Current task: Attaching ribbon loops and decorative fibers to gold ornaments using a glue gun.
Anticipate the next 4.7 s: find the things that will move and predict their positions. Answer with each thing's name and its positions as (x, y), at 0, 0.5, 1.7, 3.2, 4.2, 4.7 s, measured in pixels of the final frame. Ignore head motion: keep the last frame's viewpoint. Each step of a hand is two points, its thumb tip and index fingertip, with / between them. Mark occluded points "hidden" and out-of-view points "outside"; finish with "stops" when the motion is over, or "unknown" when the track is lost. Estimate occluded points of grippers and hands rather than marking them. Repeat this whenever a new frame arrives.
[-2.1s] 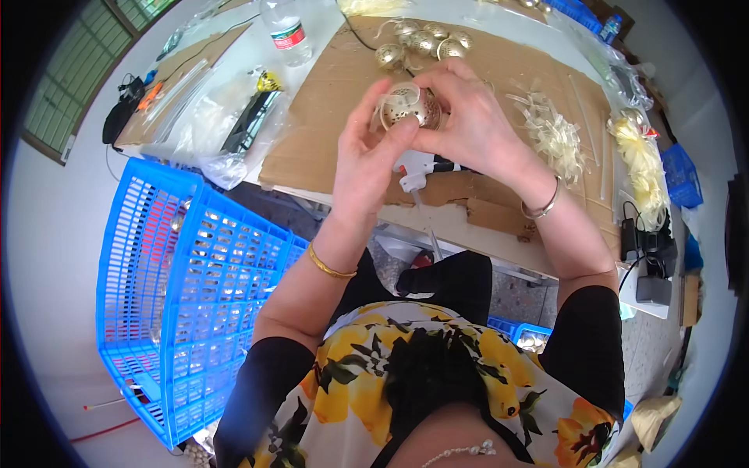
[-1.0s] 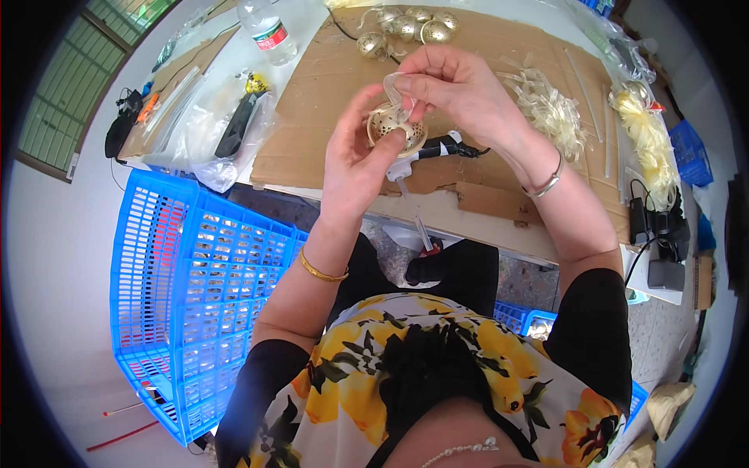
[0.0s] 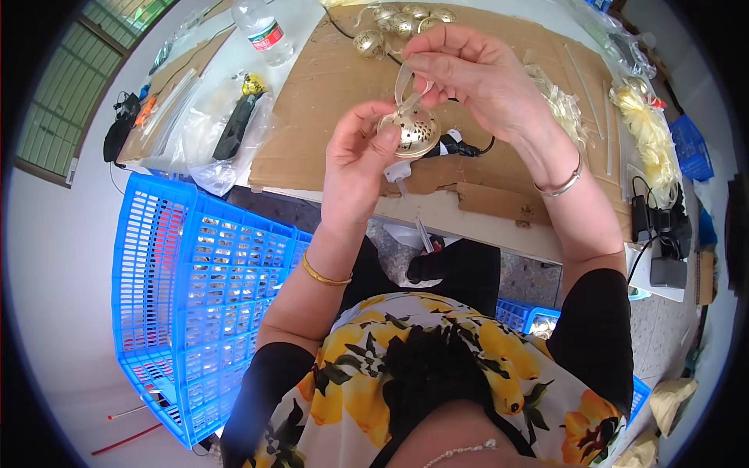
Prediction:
gold perforated ball ornament: (410, 132) (415, 135) (432, 156) (295, 129) (317, 141) (317, 142)
white hot glue gun: (426, 151) (426, 151) (426, 151) (426, 151) (395, 110) (384, 114)
left hand: (397, 133)/(392, 107) (412, 142)/(404, 106) (441, 176)/(424, 119) (301, 156)/(278, 101) (337, 162)/(306, 116) (340, 161)/(308, 118)
right hand: (420, 62)/(404, 53) (430, 67)/(409, 50) (443, 57)/(424, 47) (427, 133)/(409, 101) (437, 145)/(395, 111) (422, 145)/(400, 124)

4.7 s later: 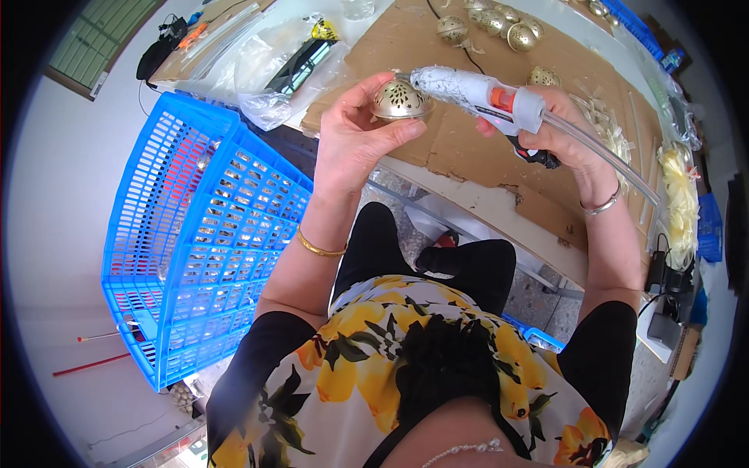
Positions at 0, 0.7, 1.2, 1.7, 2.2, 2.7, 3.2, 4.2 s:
gold perforated ball ornament: (399, 102) (395, 100) (397, 101) (388, 94) (355, 80) (380, 85) (387, 89) (410, 89)
white hot glue gun: (482, 97) (482, 95) (480, 94) (491, 88) (469, 128) (482, 136) stops
left hand: (419, 128)/(394, 76) (417, 125)/(392, 71) (419, 126)/(393, 75) (407, 116)/(382, 71) (359, 84)/(347, 62) (387, 93)/(370, 67) (398, 103)/(379, 71) (424, 109)/(403, 64)
right hand: (518, 140)/(487, 112) (514, 137)/(492, 115) (511, 136)/(493, 114) (516, 129)/(496, 99) (475, 152)/(465, 115) (615, 80)/(611, 69) (595, 91)/(591, 85) (542, 108)/(530, 91)

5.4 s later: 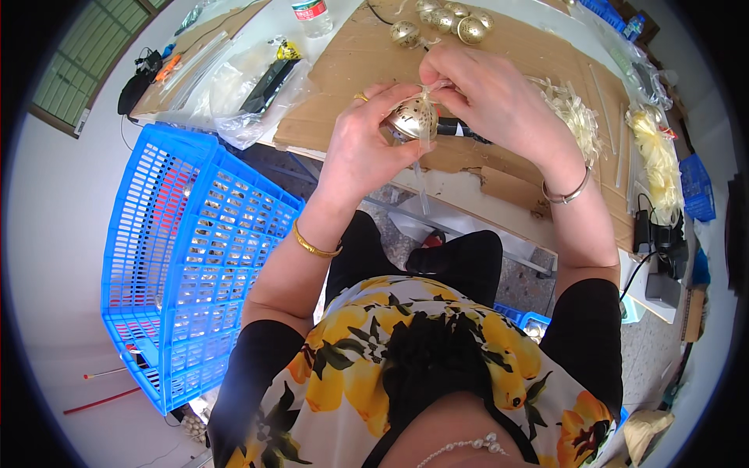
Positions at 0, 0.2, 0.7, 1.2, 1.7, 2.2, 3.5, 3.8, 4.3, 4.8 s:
gold perforated ball ornament: (413, 118) (414, 119) (401, 111) (394, 105) (390, 107) (394, 101) hidden hidden hidden hidden
gold perforated ball ornament: (498, 67) (498, 67) (498, 67) (498, 67) (498, 67) (498, 67) (498, 67) (498, 67) (498, 67) (448, 47)
sheer cream ribbon bow: (426, 94) (426, 95) (410, 88) (393, 78) (388, 82) (401, 78) hidden hidden hidden hidden
left hand: (424, 144)/(414, 91) (421, 144)/(417, 96) (421, 136)/(402, 90) (417, 129)/(391, 84) (413, 130)/(383, 87) (404, 124)/(381, 66) (333, 84)/(335, 88) (328, 83)/(333, 95) (334, 90)/(330, 80) (342, 70)/(337, 61)
right hand: (439, 91)/(440, 77) (438, 93)/(439, 77) (440, 80)/(432, 67) (452, 98)/(409, 82) (445, 99)/(406, 84) (401, 128)/(396, 80) (639, 364)/(636, 364) (682, 274)/(666, 275) (512, 71)/(514, 43) (448, 55)/(452, 30)

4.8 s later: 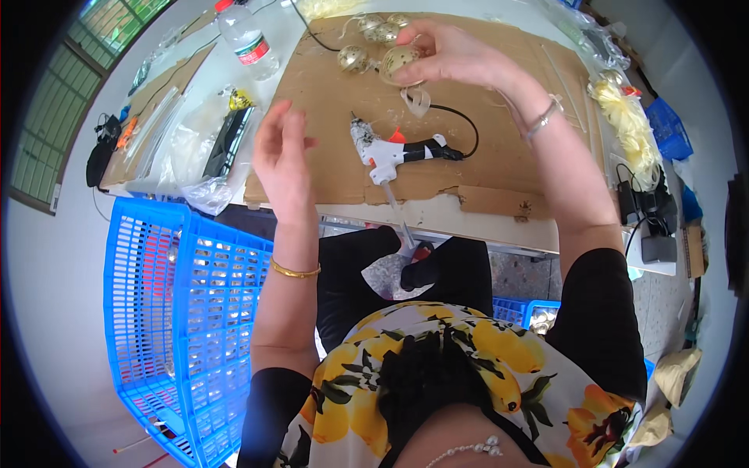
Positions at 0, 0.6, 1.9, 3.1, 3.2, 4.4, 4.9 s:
gold perforated ball ornament: (401, 66) (327, 125) (331, 140) (358, 162) (359, 160) (364, 179) (363, 178)
left hand: (298, 115)/(291, 105) (305, 125)/(322, 94) (310, 152)/(320, 105) (383, 174)/(351, 113) (386, 175)/(354, 114) (369, 170)/(367, 137) (368, 170)/(363, 144)
right hand: (404, 76)/(402, 46) (372, 92)/(352, 77) (366, 67)/(356, 79) (385, 108)/(382, 99) (383, 108)/(382, 99) (374, 104)/(379, 99) (376, 105)/(380, 102)

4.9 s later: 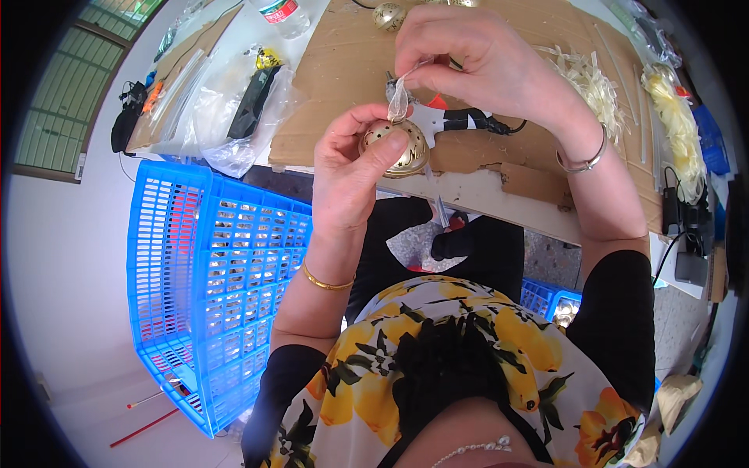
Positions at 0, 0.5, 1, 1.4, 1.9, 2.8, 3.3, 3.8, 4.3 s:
gold perforated ball ornament: (393, 147) (393, 157) (390, 161) (395, 160) (396, 163) (368, 157) (304, 141) (315, 140) (321, 138)
white hot glue gun: (434, 121) (434, 121) (434, 121) (434, 121) (434, 121) (434, 121) (425, 115) (389, 90) (379, 104)
left hand: (401, 137)/(396, 109) (378, 127)/(395, 111) (381, 169)/(394, 118) (409, 183)/(394, 117) (410, 190)/(395, 122) (374, 204)/(369, 105) (306, 162)/(287, 112) (324, 160)/(306, 111) (339, 156)/(309, 107)
right hand: (410, 66)/(415, 63) (414, 62)/(411, 56) (426, 56)/(429, 53) (429, 55)/(432, 52) (426, 60)/(430, 58) (392, 109)/(386, 108) (456, 130)/(445, 103) (441, 132)/(395, 95) (429, 138)/(386, 108)

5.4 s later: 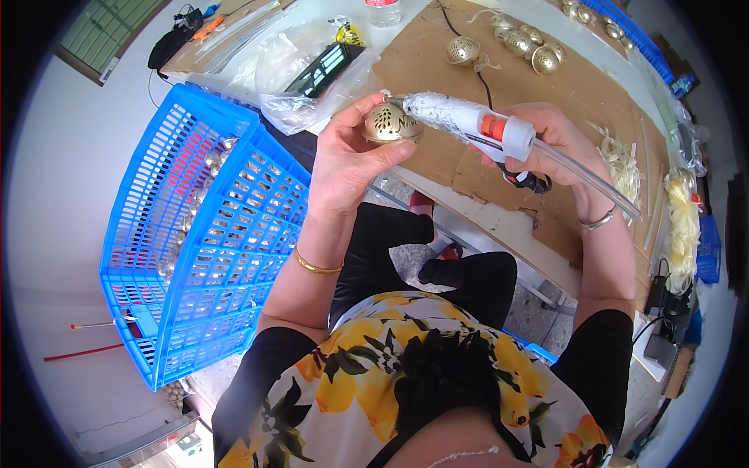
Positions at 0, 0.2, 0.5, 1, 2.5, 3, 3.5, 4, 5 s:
gold perforated ball ornament: (392, 125) (393, 124) (385, 123) (343, 93) (381, 92) (417, 130) (438, 148) stops
white hot glue gun: (474, 124) (472, 122) (473, 113) (461, 142) (473, 157) stops
sheer cream ribbon bow: hidden hidden hidden hidden (594, 99) (458, 137) (459, 124) (460, 126) (451, 130)
left hand: (411, 149)/(387, 96) (411, 148)/(387, 94) (400, 143)/(378, 96) (357, 99)/(342, 77) (395, 104)/(379, 74) (437, 162)/(419, 104) (455, 181)/(443, 122) (447, 179)/(441, 124) (437, 173)/(442, 126)
right hand: (503, 170)/(479, 137) (500, 167)/(480, 136) (502, 158)/(482, 130) (478, 159)/(473, 138) (612, 108)/(609, 102) (481, 139)/(484, 131) (477, 130)/(483, 120) (478, 133)/(485, 125) (477, 131)/(500, 131)

